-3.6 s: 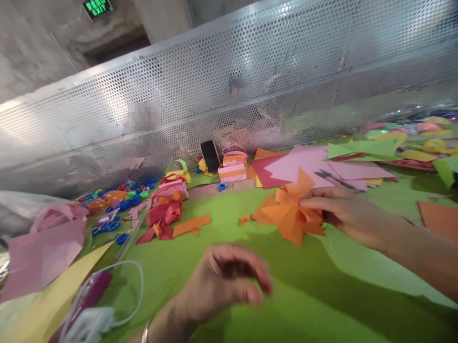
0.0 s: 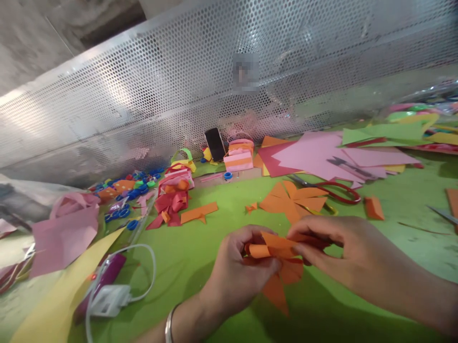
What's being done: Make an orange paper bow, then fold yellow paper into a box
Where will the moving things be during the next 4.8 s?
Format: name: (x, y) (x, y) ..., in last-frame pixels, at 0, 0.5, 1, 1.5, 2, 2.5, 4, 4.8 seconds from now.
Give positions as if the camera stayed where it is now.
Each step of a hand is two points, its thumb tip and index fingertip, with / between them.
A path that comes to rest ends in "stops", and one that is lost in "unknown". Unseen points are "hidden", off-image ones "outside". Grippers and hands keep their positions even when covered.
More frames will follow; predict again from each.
orange paper bow: (278, 255) (279, 262) (284, 262) (284, 268) (281, 268) (268, 245) (251, 235) (251, 233)
small dark scissors: (351, 169) (351, 169) (351, 169) (351, 169) (351, 169) (351, 169) (276, 241) (277, 236)
left hand: (285, 266)/(280, 244) (295, 281)/(283, 242) (303, 285)/(281, 244) (304, 282)/(279, 249) (293, 269)/(275, 247) (273, 246)/(266, 241) (243, 242)/(253, 238) (251, 233)/(251, 230)
right hand: (297, 243)/(291, 253) (292, 241)/(293, 250) (289, 234)/(281, 228) (284, 238)/(291, 255) (294, 215)/(285, 210) (312, 182)/(300, 187) (290, 247)/(270, 237) (294, 245)/(269, 230)

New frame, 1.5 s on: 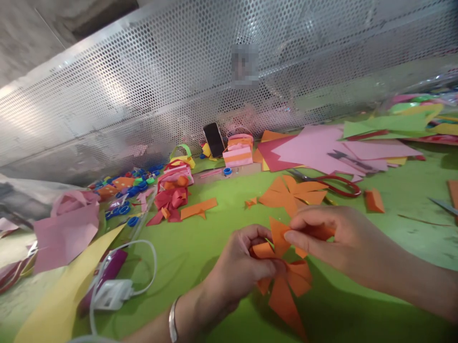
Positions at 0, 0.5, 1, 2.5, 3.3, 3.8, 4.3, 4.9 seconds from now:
orange paper bow: (283, 261) (280, 261) (267, 239) (251, 229) stops
small dark scissors: (351, 161) (351, 161) (351, 161) (274, 236) (275, 230) (274, 236) (276, 237) (276, 239)
left hand: (303, 274)/(279, 243) (292, 262)/(274, 240) (272, 240)/(265, 235) (242, 236)/(252, 233) (250, 227)/(251, 225) (253, 228)/(252, 228) (260, 230)/(254, 228) (258, 232)/(254, 229)
right hand: (283, 232)/(290, 248) (294, 209)/(284, 205) (311, 176)/(300, 181) (290, 240)/(270, 231) (293, 238)/(269, 224) (294, 243)/(266, 226) (296, 245)/(269, 227) (297, 247)/(272, 230)

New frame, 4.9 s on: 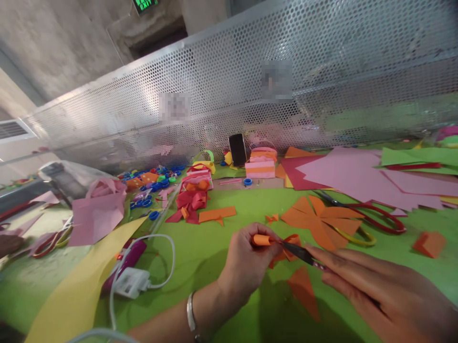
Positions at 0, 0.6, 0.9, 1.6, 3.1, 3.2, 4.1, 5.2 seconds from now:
orange paper bow: (276, 245) (281, 248) (287, 254) (315, 263) (289, 250) (288, 255) (246, 207) (306, 316)
small dark scissors: (312, 259) (335, 216) (348, 214) (371, 210) stops
left hand: (283, 248)/(279, 244) (287, 248)/(276, 235) (300, 248)/(281, 241) (276, 228)/(270, 231) (268, 242)/(280, 270) (261, 241)/(276, 267) (257, 212)/(253, 211) outside/(311, 337)
right hand: (329, 273)/(302, 249) (347, 242)/(327, 216) unknown

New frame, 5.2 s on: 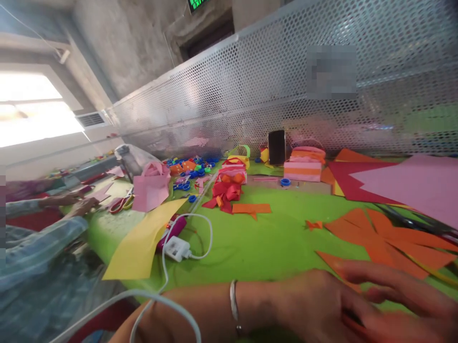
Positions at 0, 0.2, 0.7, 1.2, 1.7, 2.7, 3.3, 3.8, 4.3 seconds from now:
orange paper bow: (361, 326) (393, 328) (433, 283) (439, 269) (373, 280) (366, 275) outside outside outside
orange paper scrap: (336, 267) (336, 267) (350, 264) (352, 274) hidden hidden (347, 281) (263, 208) (263, 208)
left hand: outside outside (339, 276)/(343, 262) (346, 268)/(337, 259) (384, 263)/(377, 257) (346, 269)/(341, 254) (346, 311)/(355, 279) (322, 278)/(334, 256) (321, 255)/(344, 273)

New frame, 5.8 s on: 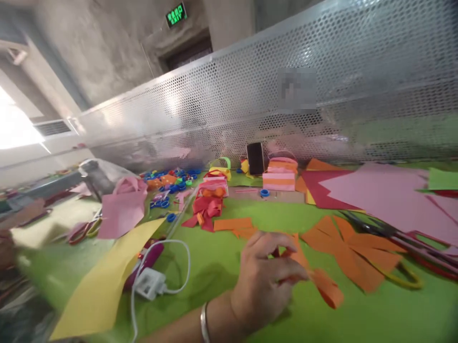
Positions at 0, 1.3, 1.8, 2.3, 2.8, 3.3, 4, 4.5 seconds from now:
orange paper bow: (309, 272) (319, 283) (317, 281) (323, 277) (310, 262) (314, 263) (390, 257) (393, 248)
left hand: (300, 265)/(312, 282) (296, 262)/(304, 285) (293, 262)/(304, 284) (295, 257)/(305, 281) (287, 251)/(293, 261) (294, 256)/(287, 271) (263, 181)/(261, 183) (265, 164)/(260, 164)

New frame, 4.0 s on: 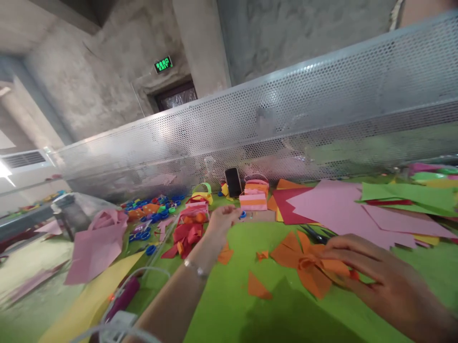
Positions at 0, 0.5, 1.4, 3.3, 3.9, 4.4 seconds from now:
orange paper bow: (322, 267) (323, 258) (298, 288) (301, 271) (303, 268) (293, 268)
pink and orange paper bag: (253, 201) (251, 201) (272, 239) (290, 248) (288, 251) (281, 252)
left hand: (236, 208)/(234, 208) (241, 190)/(237, 190) (268, 256)/(263, 240) (272, 273)/(277, 267) (282, 286)/(285, 266) (288, 273)/(282, 258)
right hand: (338, 263)/(321, 260) (323, 252)/(324, 261) (292, 285)/(285, 281) (288, 268)/(286, 272) (291, 269)/(283, 265) (282, 262)/(280, 276)

